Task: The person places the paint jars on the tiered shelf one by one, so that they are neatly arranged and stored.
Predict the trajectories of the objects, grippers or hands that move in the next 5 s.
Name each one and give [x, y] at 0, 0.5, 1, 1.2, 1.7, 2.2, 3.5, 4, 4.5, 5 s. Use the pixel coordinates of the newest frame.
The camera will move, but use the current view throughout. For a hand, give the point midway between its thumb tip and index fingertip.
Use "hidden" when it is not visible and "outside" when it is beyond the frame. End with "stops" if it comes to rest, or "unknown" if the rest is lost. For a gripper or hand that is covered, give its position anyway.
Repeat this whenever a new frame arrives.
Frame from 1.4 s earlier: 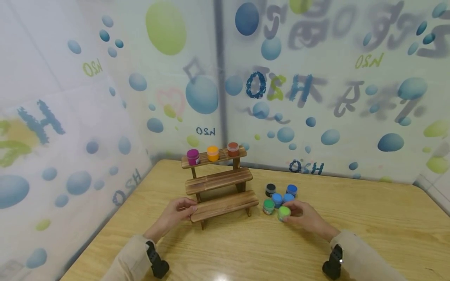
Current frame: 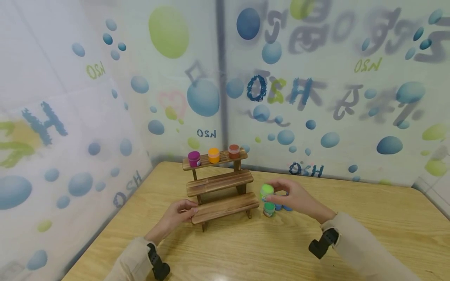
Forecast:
lime green paint jar: [267, 192] [244, 188] [222, 183] [214, 181] [202, 184] stops
right hand: [262, 191] [239, 186] [216, 182] [208, 180] [196, 183] [195, 183] [196, 184] [202, 185] [227, 198] [262, 195]

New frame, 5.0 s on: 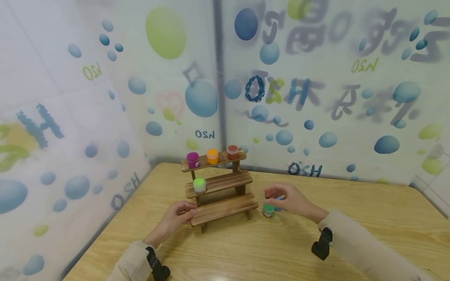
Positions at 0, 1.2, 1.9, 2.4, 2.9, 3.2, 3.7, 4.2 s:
light blue paint jar: hidden [288, 203] [288, 203] [288, 203] [290, 205] [292, 200] [283, 195] [263, 194]
right hand: [262, 196] [286, 200] [282, 202] [282, 204] [285, 205] [286, 200] [277, 195] [257, 194]

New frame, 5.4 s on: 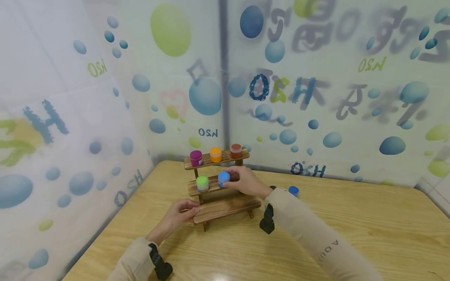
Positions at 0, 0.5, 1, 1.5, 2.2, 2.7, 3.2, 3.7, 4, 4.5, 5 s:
right hand: [219, 178] [216, 178] [217, 179] [217, 179] [220, 177] [236, 177] [271, 176] [290, 178] [294, 182] [290, 187] [288, 189]

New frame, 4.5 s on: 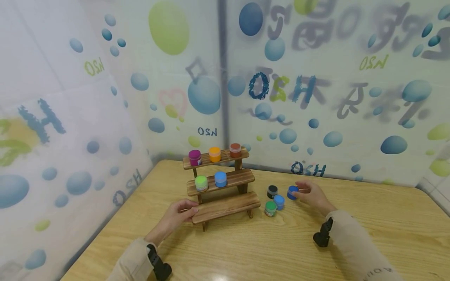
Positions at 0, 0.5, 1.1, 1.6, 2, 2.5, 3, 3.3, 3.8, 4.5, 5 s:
dark blue paint jar: [293, 192] [293, 192] [293, 192] [294, 192] [295, 191] [292, 185] [279, 179] [266, 177] [247, 178] [243, 175] [242, 175]
right hand: [290, 187] [288, 189] [288, 190] [288, 191] [289, 189] [286, 184] [273, 178] [259, 176] [241, 177] [237, 174] [236, 174]

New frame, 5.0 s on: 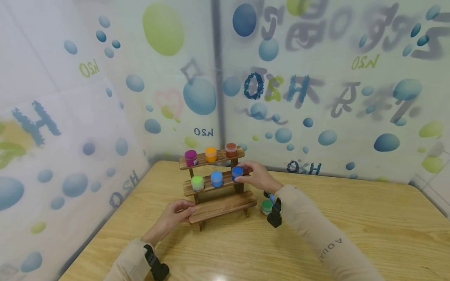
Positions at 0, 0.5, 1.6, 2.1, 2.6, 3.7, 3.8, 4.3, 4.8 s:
right hand: [232, 173] [232, 173] [233, 173] [246, 171] [263, 180] [269, 198] stops

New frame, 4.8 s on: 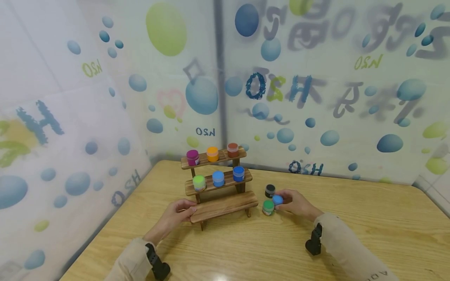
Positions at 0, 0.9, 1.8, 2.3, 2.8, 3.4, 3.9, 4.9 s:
light blue paint jar: [278, 201] [281, 197] [243, 206] [224, 205] [212, 207] [204, 209] stops
right hand: [271, 201] [275, 196] [236, 206] [218, 206] [206, 206] [198, 208] [198, 210] [202, 209]

